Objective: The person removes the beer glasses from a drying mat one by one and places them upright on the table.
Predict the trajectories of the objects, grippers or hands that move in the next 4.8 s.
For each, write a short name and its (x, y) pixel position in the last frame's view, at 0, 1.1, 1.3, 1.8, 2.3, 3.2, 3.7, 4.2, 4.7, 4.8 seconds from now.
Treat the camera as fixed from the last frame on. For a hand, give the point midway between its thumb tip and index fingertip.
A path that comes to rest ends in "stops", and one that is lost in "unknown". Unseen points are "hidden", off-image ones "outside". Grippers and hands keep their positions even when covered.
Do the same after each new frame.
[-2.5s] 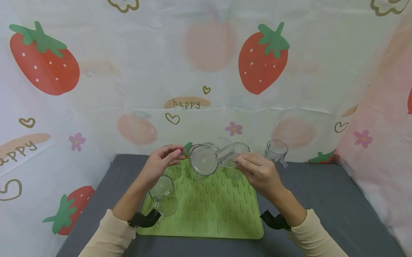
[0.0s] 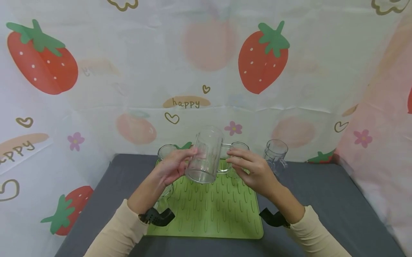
clear beer glass with handle: (205, 156) (206, 162) (206, 163) (205, 164) (206, 165) (208, 166) (208, 166) (217, 159) (226, 152) (229, 150)
left hand: (198, 149) (196, 155) (197, 157) (194, 160) (196, 161) (197, 162) (198, 162) (190, 164) (176, 168) (173, 168)
right hand: (226, 161) (230, 150) (230, 149) (226, 154) (225, 157) (227, 158) (229, 158) (236, 153) (244, 149) (247, 148)

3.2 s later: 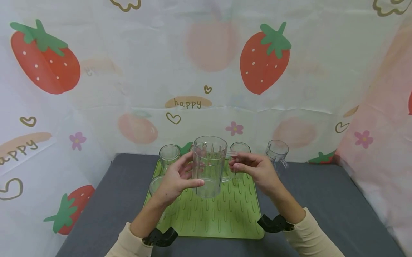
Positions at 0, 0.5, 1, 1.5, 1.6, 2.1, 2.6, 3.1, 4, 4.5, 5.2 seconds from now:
clear beer glass with handle: (209, 166) (210, 167) (218, 159) (228, 152) (230, 150) (244, 142) (262, 136) (276, 130) (294, 127) (306, 130) (312, 139)
left hand: (199, 162) (200, 162) (192, 164) (177, 167) (175, 168) (164, 171) (152, 178) (145, 186) (146, 198) (149, 203) (150, 211)
right hand: (228, 158) (231, 158) (238, 153) (246, 149) (249, 148) (260, 143) (275, 140) (287, 137) (303, 136) (310, 140) (312, 148)

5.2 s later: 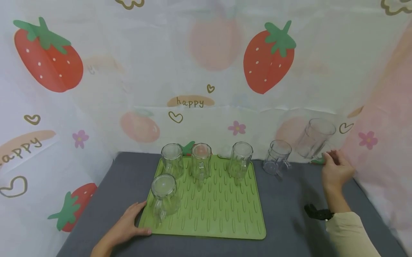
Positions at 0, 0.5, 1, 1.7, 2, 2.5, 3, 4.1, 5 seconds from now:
clear beer glass with handle: (315, 139) (307, 149) (300, 157) stops
right hand: (316, 149) (308, 156) (300, 164) (296, 168) (299, 167) (269, 175) (219, 185) (160, 207) (155, 210)

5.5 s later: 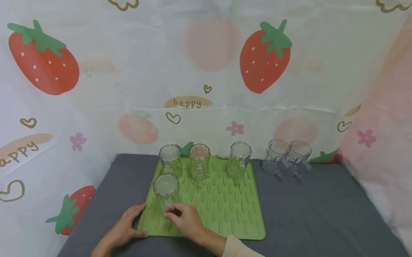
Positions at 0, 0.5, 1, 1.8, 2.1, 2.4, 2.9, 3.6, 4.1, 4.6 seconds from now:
clear beer glass with handle: (168, 193) (170, 193) (174, 193) (178, 194) (182, 192) (187, 194) (197, 184) (215, 166) (227, 157) (230, 156)
right hand: (165, 209) (175, 203) (185, 199) (192, 192) (197, 187) (202, 185) (212, 178) (229, 164) (241, 158) (244, 159)

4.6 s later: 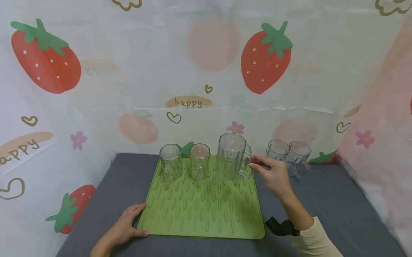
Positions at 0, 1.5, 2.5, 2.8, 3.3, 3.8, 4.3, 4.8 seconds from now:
clear beer glass with handle: (230, 156) (226, 154) (227, 160) (228, 161) (227, 163) (220, 164) (215, 166) (213, 167)
left hand: (150, 212) (150, 212) (149, 213) (149, 213) (147, 184) (172, 149) (199, 146) (208, 149)
right hand: (244, 158) (244, 163) (243, 168) (245, 170) (243, 171) (238, 173) (233, 175) (231, 176)

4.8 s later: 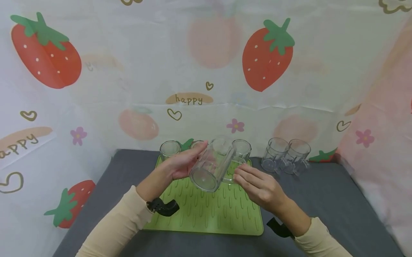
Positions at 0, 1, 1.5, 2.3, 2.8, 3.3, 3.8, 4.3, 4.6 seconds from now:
clear beer glass with handle: (213, 164) (211, 165) (212, 164) (211, 162) (211, 169) (212, 172) (214, 173) (215, 175) (216, 176)
left hand: (209, 146) (209, 147) (208, 150) (206, 150) (205, 154) (205, 158) (208, 163) (209, 165) (210, 166)
right hand: (231, 173) (229, 177) (228, 177) (232, 168) (237, 161) (238, 163) (236, 166) stops

